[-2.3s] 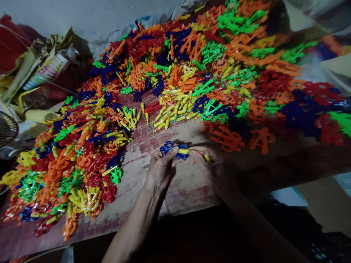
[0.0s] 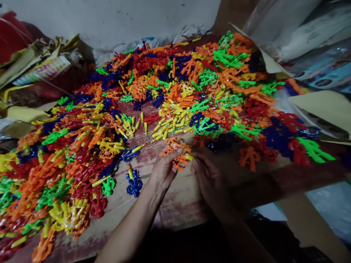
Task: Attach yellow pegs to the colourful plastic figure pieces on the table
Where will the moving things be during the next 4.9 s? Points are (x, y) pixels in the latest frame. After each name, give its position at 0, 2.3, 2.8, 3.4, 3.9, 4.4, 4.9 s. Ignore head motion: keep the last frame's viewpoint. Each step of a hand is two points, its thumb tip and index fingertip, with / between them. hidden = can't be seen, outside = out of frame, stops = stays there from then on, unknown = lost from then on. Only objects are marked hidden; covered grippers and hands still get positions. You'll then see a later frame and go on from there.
orange plastic figure: (177, 152) (136, 143) (136, 143) hidden hidden hidden hidden
yellow peg: (189, 157) (137, 147) (137, 147) hidden hidden hidden hidden
orange plastic figure: hidden hidden (186, 171) (168, 168) (144, 159) (149, 154) (151, 159)
yellow peg: hidden hidden hidden hidden hidden (161, 160) (170, 160)
right hand: (194, 159)/(190, 156) (198, 167)/(191, 166) (260, 143)/(250, 141) (182, 134)/(179, 138) (177, 134)/(174, 133) (163, 160)/(159, 156) (166, 160)/(168, 159)

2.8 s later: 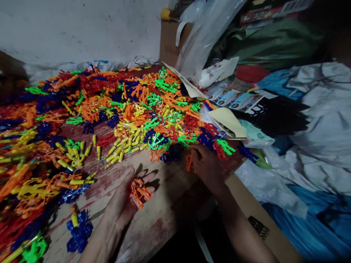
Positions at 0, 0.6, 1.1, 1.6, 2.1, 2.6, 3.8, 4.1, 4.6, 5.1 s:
orange plastic figure: (140, 192) (117, 197) (86, 195) (94, 186) (96, 192) (100, 193) (112, 193) (108, 194) hidden hidden
yellow peg: hidden hidden hidden (109, 190) (118, 187) (108, 194) (110, 198) (115, 196) hidden hidden
left hand: (136, 171)/(142, 169) (119, 181)/(124, 176) (81, 190)/(87, 179) (88, 183)/(89, 181) (90, 188)/(90, 187) (96, 190)/(95, 189) (107, 188)/(109, 186) (103, 186)/(107, 188) (49, 173)/(51, 166) (97, 132)/(99, 132)
right hand: (191, 150)/(187, 150) (134, 153)/(132, 157) (131, 153)/(129, 153) (111, 188)/(107, 185) (113, 188)/(117, 186) (110, 197)/(111, 192) (122, 200)/(109, 198) (123, 201)/(111, 197) (126, 187)/(119, 190) (112, 173)/(98, 169)

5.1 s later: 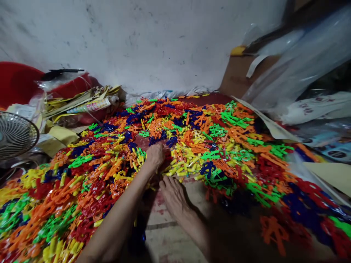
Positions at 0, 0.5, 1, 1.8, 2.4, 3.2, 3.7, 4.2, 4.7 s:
blue plastic figure: hidden hidden (164, 186) (178, 206) (185, 217) hidden hidden hidden hidden
yellow peg: hidden (186, 208) (183, 198) (190, 211) (195, 223) hidden hidden hidden hidden
yellow peg: hidden (189, 197) (189, 197) (189, 197) (189, 197) (187, 195) (185, 190) (193, 189) (194, 210)
red plastic figure: (164, 158) (164, 158) (164, 158) (164, 158) (164, 158) (164, 158) (164, 159) (165, 160) (183, 209)
left hand: (163, 150)/(163, 150) (178, 142)/(173, 139) (168, 179)/(168, 185) (182, 203)/(181, 205) (187, 212)/(187, 216) (121, 165)/(112, 158) (161, 159)/(161, 154) (172, 165)/(170, 163) (192, 219)/(185, 218)
right hand: (168, 193)/(158, 183) (194, 212)/(186, 205) (188, 205)/(183, 199) (195, 215)/(190, 210) (201, 230)/(196, 223) (191, 204)/(183, 191) (187, 193)/(183, 189) (197, 190)/(190, 186) (198, 207)/(196, 208)

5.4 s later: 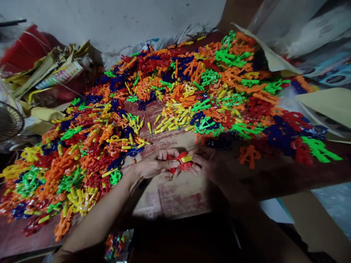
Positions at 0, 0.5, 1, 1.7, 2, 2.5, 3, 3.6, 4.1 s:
orange plastic figure: (250, 156) (250, 156) (253, 153) (219, 162) (219, 162) (200, 174) (182, 158) (171, 163) (169, 168)
yellow peg: hidden hidden hidden hidden hidden hidden hidden (192, 159) (183, 165)
yellow peg: hidden hidden hidden hidden hidden hidden (212, 158) (210, 154) (202, 161)
right hand: (190, 155)/(189, 157) (184, 160)/(183, 157) (250, 155)/(244, 153) (232, 137)/(224, 137) (237, 120)/(237, 119) (244, 111)/(253, 113) (204, 161)/(206, 164) (194, 154)/(194, 156) (188, 164)/(188, 164)

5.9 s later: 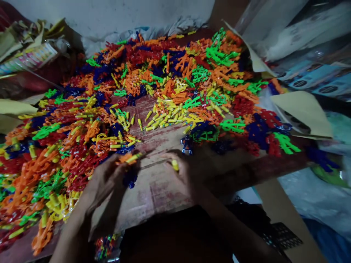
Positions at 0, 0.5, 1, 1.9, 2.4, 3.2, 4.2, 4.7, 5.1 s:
orange plastic figure: (124, 159) (111, 170) (111, 170) (111, 170) (111, 170) hidden hidden hidden hidden
yellow peg: (133, 159) (119, 162) (119, 162) (119, 162) (119, 162) hidden hidden hidden hidden
yellow peg: (175, 165) (193, 156) (175, 155) (175, 163) hidden hidden hidden hidden hidden
blue plastic figure: (186, 145) (182, 149) (162, 155) (168, 162) (160, 163) hidden hidden hidden hidden
yellow peg: hidden hidden hidden hidden hidden hidden (146, 127) (148, 134) (148, 132)
left hand: (129, 166)/(128, 166) (186, 151)/(182, 138) (164, 153)/(164, 154) (169, 161)/(170, 160) (159, 158)/(160, 158) (113, 133)/(115, 130) (125, 118)/(127, 114) (116, 108)/(111, 106) (125, 101)/(121, 99)
right hand: (170, 163)/(164, 159) (188, 154)/(186, 149) (178, 158)/(173, 155) (181, 160)/(180, 161) unknown

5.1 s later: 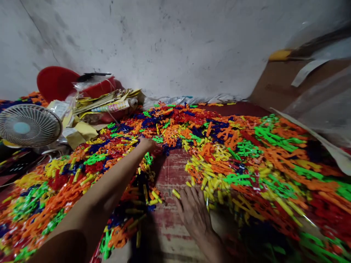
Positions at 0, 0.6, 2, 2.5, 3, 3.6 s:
blue plastic figure: hidden (175, 162) (182, 237) (180, 244) (180, 246) (160, 247)
yellow peg: (176, 194) (179, 196) (193, 248) (193, 254) (189, 257) (169, 256)
left hand: (161, 149)/(159, 145) (178, 162)/(175, 160) (178, 228)/(181, 227) (182, 236)/(183, 232) (182, 237)/(182, 238) (169, 242)/(164, 238)
right hand: (179, 194)/(178, 194) (181, 194)/(180, 193) (197, 259)/(194, 245) (198, 258)/(197, 252) outside outside/(174, 261)

